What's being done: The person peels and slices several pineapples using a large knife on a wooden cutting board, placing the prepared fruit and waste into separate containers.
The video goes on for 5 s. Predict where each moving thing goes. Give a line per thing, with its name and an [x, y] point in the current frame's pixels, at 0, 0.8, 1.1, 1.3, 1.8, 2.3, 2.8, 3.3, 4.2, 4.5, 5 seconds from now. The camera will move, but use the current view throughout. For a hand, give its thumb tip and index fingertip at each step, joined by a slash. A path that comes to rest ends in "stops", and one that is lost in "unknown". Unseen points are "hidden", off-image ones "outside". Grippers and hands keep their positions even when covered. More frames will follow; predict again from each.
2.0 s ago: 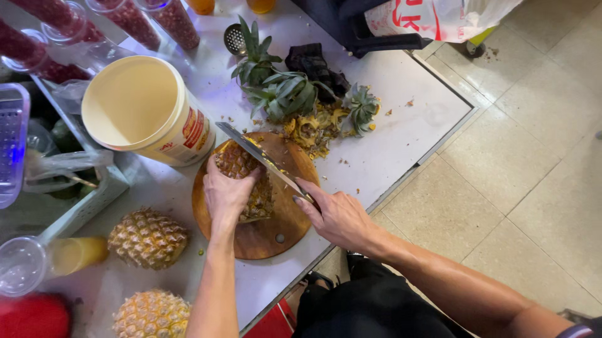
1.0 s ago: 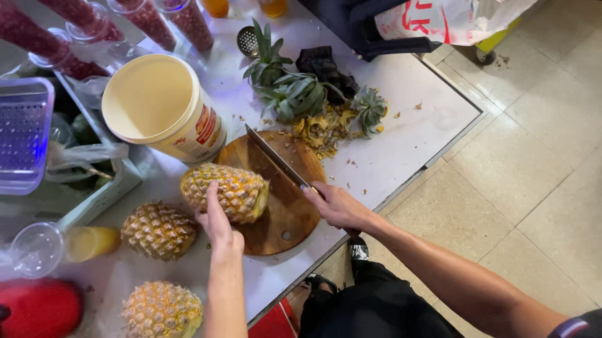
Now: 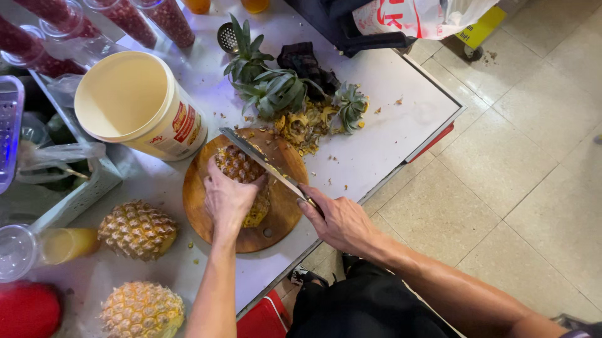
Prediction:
large knife: [271, 169] [254, 165] [250, 158] [269, 176] [256, 170] [281, 169] [275, 163] [271, 161] [285, 173] [275, 163] [281, 164]
pineapple: [243, 185] [228, 188] [227, 186] [226, 186] [221, 189] [216, 181] [242, 178] [239, 184] [242, 174] [239, 176] [232, 170]
left hand: [268, 177]/[207, 157] [242, 182]/[208, 157] [239, 181]/[206, 157] [238, 181]/[206, 157] [229, 185]/[208, 162] [232, 173]/[197, 154] [255, 173]/[212, 149] [249, 179]/[217, 152] [259, 171]/[210, 143] [254, 173]/[212, 145] [241, 165]/[214, 141]
right hand: [305, 205]/[305, 185] [282, 197]/[282, 182] [272, 189]/[274, 176] [287, 203]/[287, 190] [274, 196]/[278, 201] [300, 193]/[301, 182] [301, 199]/[301, 182] [290, 188]/[293, 184] [307, 206]/[306, 186] [298, 196]/[298, 186] [294, 194]/[297, 200]

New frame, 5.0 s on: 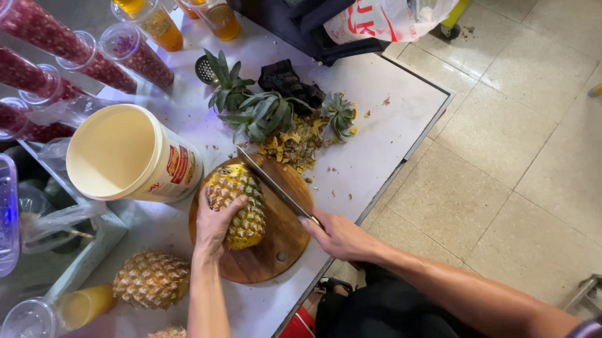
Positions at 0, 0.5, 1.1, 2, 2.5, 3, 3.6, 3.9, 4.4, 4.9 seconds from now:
pineapple: [236, 206] [223, 212] [260, 200] [253, 201] [228, 209] [249, 201] [249, 203] [246, 207] [241, 209] [220, 232]
left hand: [244, 200]/[213, 180] [210, 205]/[191, 192] [268, 192]/[232, 182] [258, 197]/[229, 182] [234, 200]/[201, 190] [266, 189]/[214, 183] [255, 197]/[216, 185] [249, 197]/[215, 185] [235, 209]/[221, 191] [198, 233]/[213, 217]
right hand: [300, 219]/[305, 223] [308, 205]/[312, 215] [317, 216]/[317, 198] [315, 212]/[313, 204] [307, 211]/[308, 206] [317, 225]/[314, 202] [307, 217]/[305, 196] [305, 219]/[303, 198] [304, 214]/[312, 221] [313, 213]/[316, 223]

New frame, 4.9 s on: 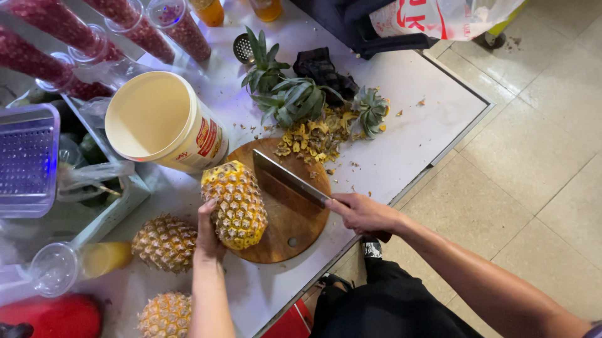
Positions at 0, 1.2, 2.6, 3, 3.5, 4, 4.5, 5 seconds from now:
large knife: [303, 187] [312, 172] [274, 170] [279, 168] [303, 182] [311, 172] [303, 195] [271, 169]
pineapple: [234, 205] [269, 185] [259, 186] [258, 185] [261, 185] [265, 186] stops
left hand: [214, 202]/[229, 189] [283, 178]/[248, 166] [269, 183]/[240, 165] [267, 182]/[239, 164] [265, 185]/[241, 165] [270, 191]/[240, 160] [266, 176]/[244, 163] [273, 177]/[244, 166]
right hand: [327, 201]/[328, 211] [334, 207]/[329, 183] [317, 206]/[313, 185] [319, 200]/[315, 185] [331, 206]/[327, 200] [339, 199]/[334, 186] [346, 236]/[339, 206] [320, 213]/[315, 185]

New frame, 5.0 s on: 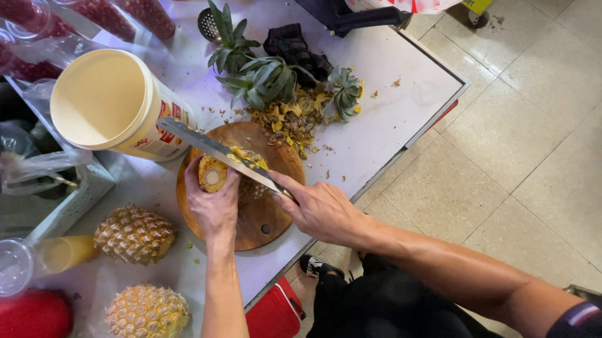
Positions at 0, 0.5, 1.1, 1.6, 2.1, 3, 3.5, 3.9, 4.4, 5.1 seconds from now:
large knife: [231, 160] [253, 164] [250, 165] [275, 176] [271, 166] [266, 180] [246, 157] [266, 177] [256, 163] [278, 173]
right hand: [286, 204]/[281, 174] [292, 195]/[290, 178] [291, 199]/[286, 178] [306, 201]/[300, 184] [304, 189]/[303, 193] [305, 216]/[299, 187] [287, 194]/[286, 180] [307, 212]/[300, 192] [295, 196]/[291, 179] [305, 198]/[302, 189]

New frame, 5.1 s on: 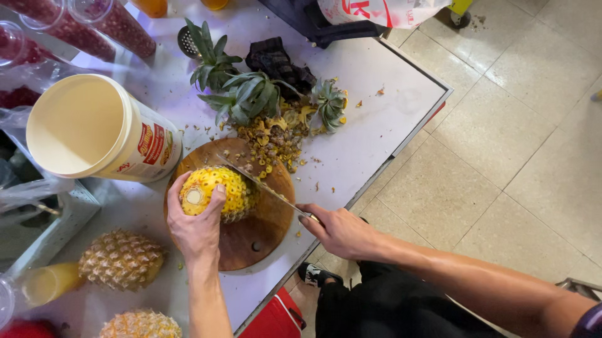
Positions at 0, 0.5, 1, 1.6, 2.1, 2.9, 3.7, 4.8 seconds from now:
large knife: [267, 189] [278, 176] [253, 197] [239, 181] [245, 176] [273, 182] [252, 186] [256, 180]
pineapple: [219, 193] [225, 194] [222, 192] [219, 193] [220, 193] [233, 196] [228, 194] [232, 199]
left hand: [219, 187]/[189, 174] [224, 191]/[189, 159] [220, 181]/[191, 172] [223, 180]/[188, 173] [221, 182]/[187, 174] [239, 189]/[205, 168] [236, 186]/[197, 173] [239, 198]/[201, 182]
right hand: [296, 213]/[294, 202] [299, 199]/[296, 191] [300, 239]/[294, 206] [283, 216]/[278, 194] [280, 207]/[278, 193] [301, 207]/[296, 191] [295, 222]/[289, 198] [290, 207]/[286, 195]

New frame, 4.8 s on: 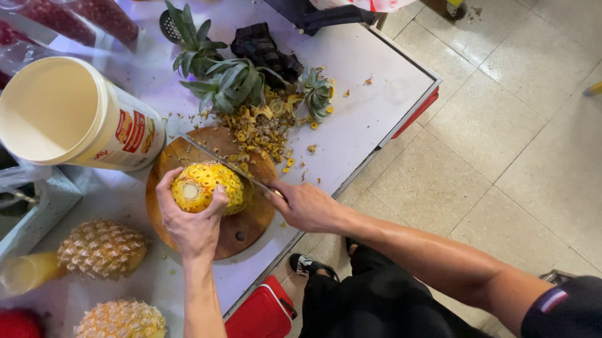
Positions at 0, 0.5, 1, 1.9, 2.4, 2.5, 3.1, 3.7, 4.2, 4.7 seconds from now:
large knife: [237, 170] [249, 175] [232, 182] [232, 193] [217, 180] [214, 175] [248, 190] [261, 189] [249, 176] [232, 196]
pineapple: [211, 190] [200, 196] [199, 191] [196, 190] [197, 195] [194, 194] [193, 196] [145, 222] [203, 192] [200, 191]
left hand: [218, 188]/[179, 172] [203, 200]/[167, 175] [204, 180]/[160, 165] [200, 184]/[167, 169] [197, 187]/[165, 173] [193, 187]/[163, 173] [193, 192]/[165, 175] [99, 242]/[98, 215] [206, 195]/[177, 161] [203, 176]/[170, 169]
right hand: [271, 198]/[268, 186] [276, 188]/[277, 190] [273, 217]/[269, 194] [274, 224]/[268, 199] [260, 211]/[259, 192] [260, 208]/[258, 189] [275, 212]/[274, 201] [289, 197]/[283, 195] [280, 202]/[277, 188] [281, 240]/[275, 209]

